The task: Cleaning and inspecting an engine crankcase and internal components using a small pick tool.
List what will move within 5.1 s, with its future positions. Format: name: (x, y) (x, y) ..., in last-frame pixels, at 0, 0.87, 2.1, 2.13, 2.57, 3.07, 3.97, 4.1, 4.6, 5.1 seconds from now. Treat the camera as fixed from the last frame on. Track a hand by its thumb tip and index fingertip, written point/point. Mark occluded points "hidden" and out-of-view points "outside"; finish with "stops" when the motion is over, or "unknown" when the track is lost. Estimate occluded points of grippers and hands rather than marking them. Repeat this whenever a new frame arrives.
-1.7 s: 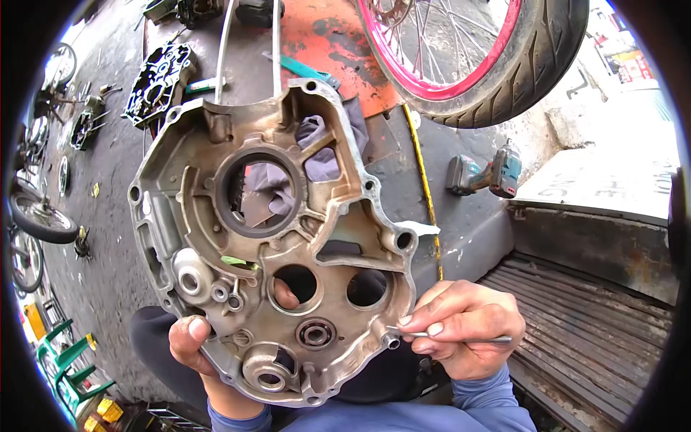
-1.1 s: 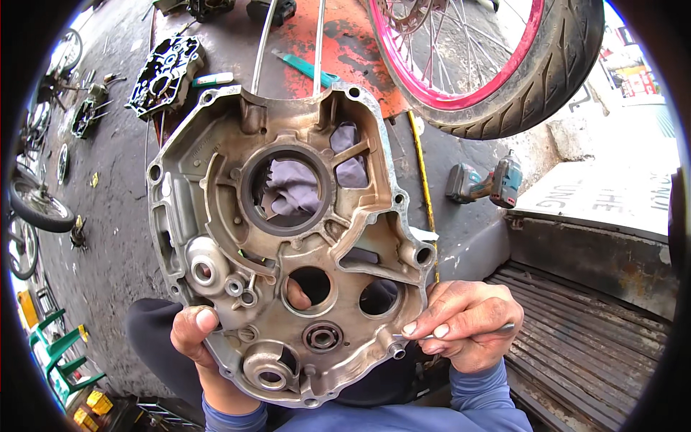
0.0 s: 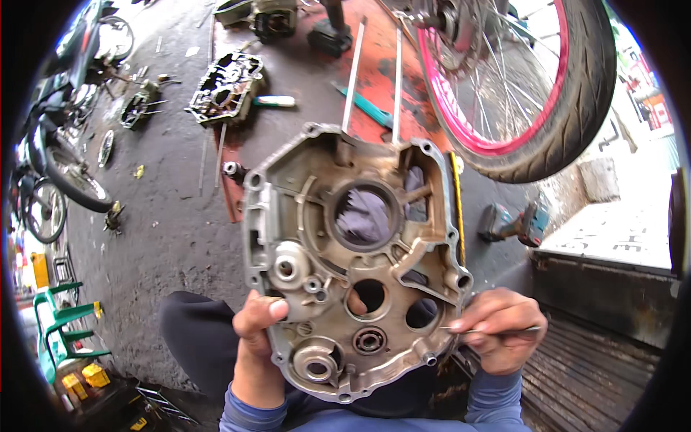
silver crankcase half with two long studs: (354, 262) (355, 273) (388, 261) (386, 262) (344, 263) (318, 271) (353, 255) (356, 256) (357, 263) (352, 263)
thin metal pick tool: (491, 330) (482, 337) (487, 351) (487, 350) (455, 363) (442, 353) (479, 331) (487, 321) (469, 354) (451, 361)
left hand: (274, 306)/(319, 252) (294, 270)/(278, 226) (413, 378)/(417, 333) (415, 381)/(415, 333) (371, 380)/(365, 339) (371, 373)/(363, 328) (305, 357)/(258, 295) (319, 348)/(256, 287) (306, 362)/(255, 296) (294, 350)/(256, 288)
right hand: (464, 345)/(478, 329) (482, 350)/(459, 331) (462, 359)/(459, 341) (463, 360)/(458, 341) (433, 374)/(428, 351) (423, 367)/(416, 343) (467, 339)/(451, 331) (482, 334)/(457, 327) (443, 371)/(433, 358) (421, 374)/(412, 363)

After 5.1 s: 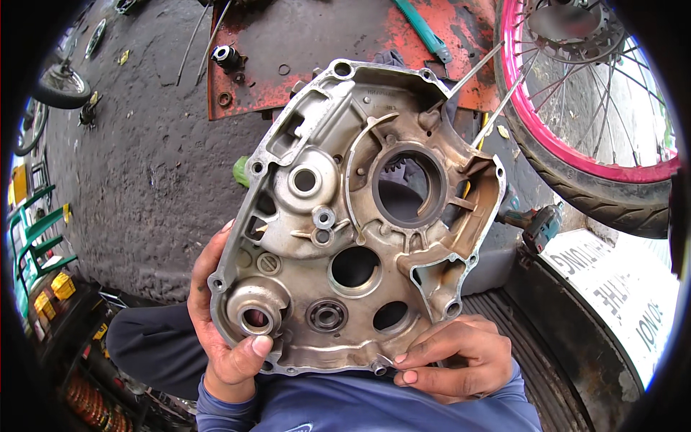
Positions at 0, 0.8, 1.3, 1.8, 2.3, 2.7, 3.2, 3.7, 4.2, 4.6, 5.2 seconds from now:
silver crankcase half with two long studs: (360, 224) (335, 223) (329, 239) (294, 244) (288, 247) (289, 245) (296, 243) (294, 250) (293, 254) (310, 237) (309, 234)
thin metal pick tool: (441, 381) (424, 367) (413, 392) (402, 392) (408, 388) (404, 381) (403, 384) (408, 389) (402, 390) (402, 390) (392, 378)
left hand: (264, 340)/(223, 225) (242, 325)/(222, 197) (230, 317)/(226, 184) (229, 310)/(244, 177) (240, 313)/(251, 177) (244, 315)/(251, 180) (238, 316)/(246, 183) (245, 321)/(250, 190) (247, 321)/(254, 192) (239, 314)/(245, 187) (227, 290)/(243, 167)
right hand: (403, 381)/(401, 373) (376, 373)/(388, 357) (358, 407)/(372, 380) (355, 395)/(361, 378) (359, 389)/(368, 374) (356, 378)/(366, 369) (352, 374)/(364, 369) (360, 378)/(375, 374) (362, 381)/(378, 378) (355, 377)/(381, 374) (345, 376)/(364, 368)

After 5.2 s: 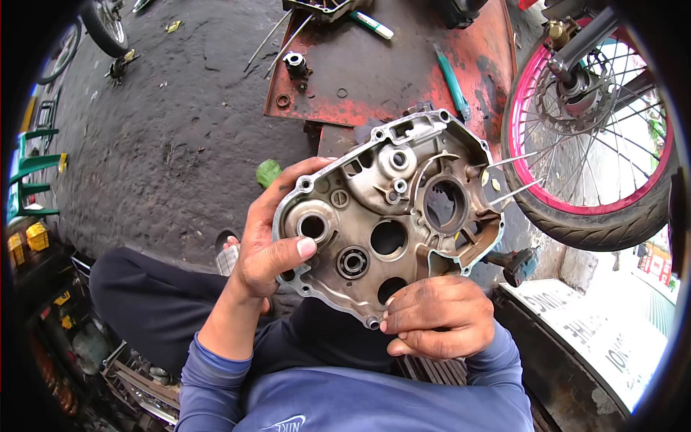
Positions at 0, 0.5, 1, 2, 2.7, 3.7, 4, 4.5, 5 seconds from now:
silver crankcase half with two long studs: (389, 216) (369, 213) (376, 207) (373, 213) (369, 216) (338, 212) stops
thin metal pick tool: (430, 343) (429, 340) (503, 325) (423, 366) (460, 343) (434, 319) (425, 291) (422, 336) (415, 341)
left hand: (315, 248)/(328, 157) (341, 340)/(362, 288) (355, 315)/(379, 276) (367, 318)/(380, 290) (359, 324)/(376, 301) (331, 315)/(334, 308) (329, 315)/(328, 307) (327, 314)/(330, 304) (328, 325)/(327, 304)
right hand: (386, 346)/(407, 336) (380, 348)/(397, 343) (521, 356)/(486, 314) (399, 357)/(407, 346) (421, 329)/(448, 321) (385, 323)/(399, 309) (380, 306)/(392, 287) (378, 348)/(391, 335) (376, 355)/(388, 339)

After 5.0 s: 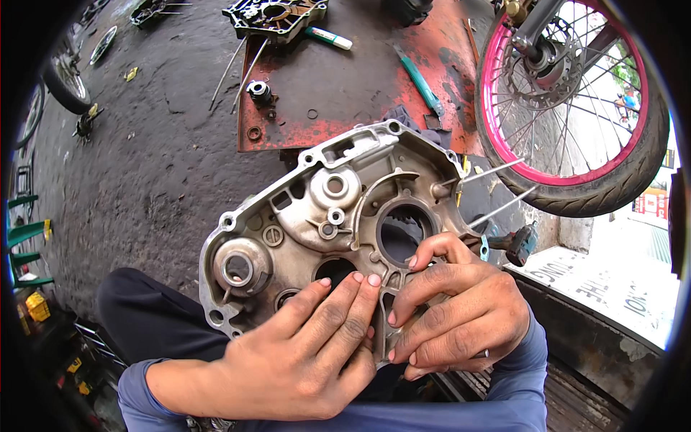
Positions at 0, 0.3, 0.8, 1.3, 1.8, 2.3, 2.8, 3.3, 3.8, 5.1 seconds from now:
silver crankcase half with two long studs: (337, 242) (343, 243) (353, 241) stops
thin metal pick tool: (445, 354) (475, 356) (483, 327) (486, 326) (519, 267) (484, 322) (464, 340) (491, 326) (492, 311) (458, 370)
left hand: (354, 356)/(347, 336) (364, 339)/(362, 336) (366, 334)/(358, 335) (375, 345)/(362, 338) (373, 348)/(361, 340) (375, 349)/(365, 341) (377, 353)/(366, 345) (379, 343)/(360, 345) (388, 350)/(375, 346) (379, 347)/(357, 348)
right hand: (410, 375)/(419, 359) (446, 369)/(461, 350) (453, 321)/(467, 321) (452, 320)/(468, 314) (486, 268)/(501, 259) (446, 321)/(464, 311) (426, 326)/(456, 328) (463, 325)/(482, 314) (463, 310)/(466, 300) (420, 368)/(428, 353)

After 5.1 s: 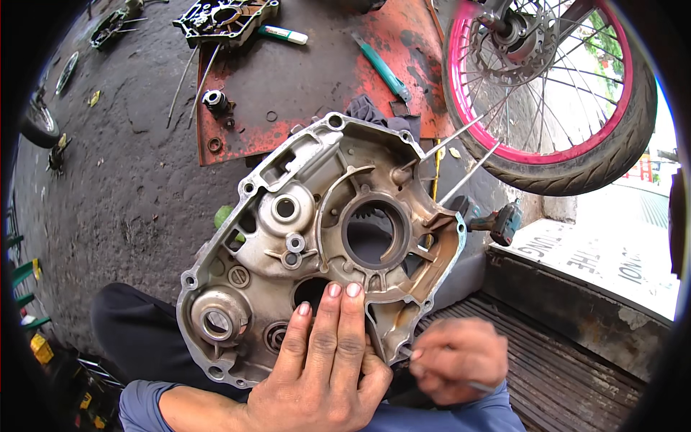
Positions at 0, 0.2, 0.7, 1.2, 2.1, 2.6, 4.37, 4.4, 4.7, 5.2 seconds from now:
thin metal pick tool: (448, 372) (447, 380) (448, 372) (467, 333) (458, 344) (457, 360) (453, 382) (454, 381) (448, 380) (454, 374)
left hand: (364, 356)/(341, 359) (366, 354)/(342, 356) (364, 358)/(351, 356) (366, 360)/(351, 357) (361, 358)/(349, 351) (362, 358)/(353, 351) (375, 375)/(412, 354) (374, 375)/(412, 353) (383, 374)/(412, 347) (390, 382)/(369, 334)
right hand: (409, 372)/(414, 359) (409, 375)/(410, 364) (412, 368)/(418, 355) (425, 343)/(428, 331) (416, 353)/(418, 340) (408, 350)/(420, 341) (438, 400)/(462, 384) (440, 401)/(465, 388) (473, 410)/(437, 390) (477, 401)/(440, 389)

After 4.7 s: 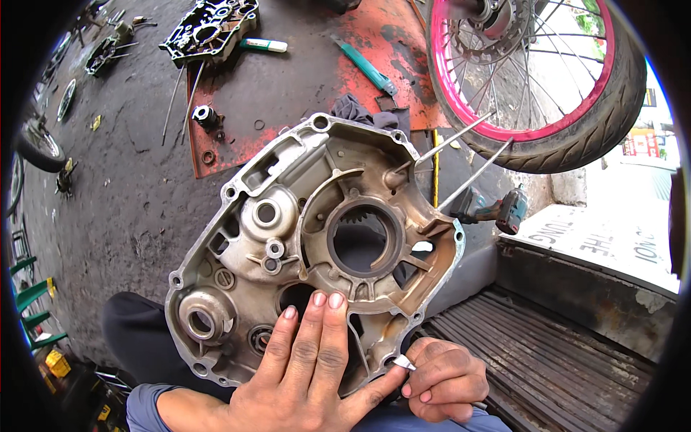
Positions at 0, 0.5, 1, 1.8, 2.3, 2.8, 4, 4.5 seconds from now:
silver crankcase half with two long studs: (313, 257) (316, 256) (316, 255) (315, 254) (299, 250) (281, 269) (250, 287) (251, 265)
thin metal pick tool: (437, 382) (443, 376) (446, 371) (435, 359) (502, 335) (481, 307) (452, 385) (507, 294)
left hand: (369, 374)/(397, 346) (381, 384)/(353, 333) (381, 378)/(346, 327) (379, 376)/(394, 343) (329, 369)/(368, 333) (302, 402)/(312, 372) (349, 405)/(357, 343) (361, 356)/(374, 317)
right hand: (464, 415)/(426, 393) (468, 406)/(430, 391) (464, 397)/(434, 384) (455, 383)/(423, 376) (498, 353)/(489, 324) (469, 379)/(450, 285) outside/(422, 371) (478, 307)/(464, 277)

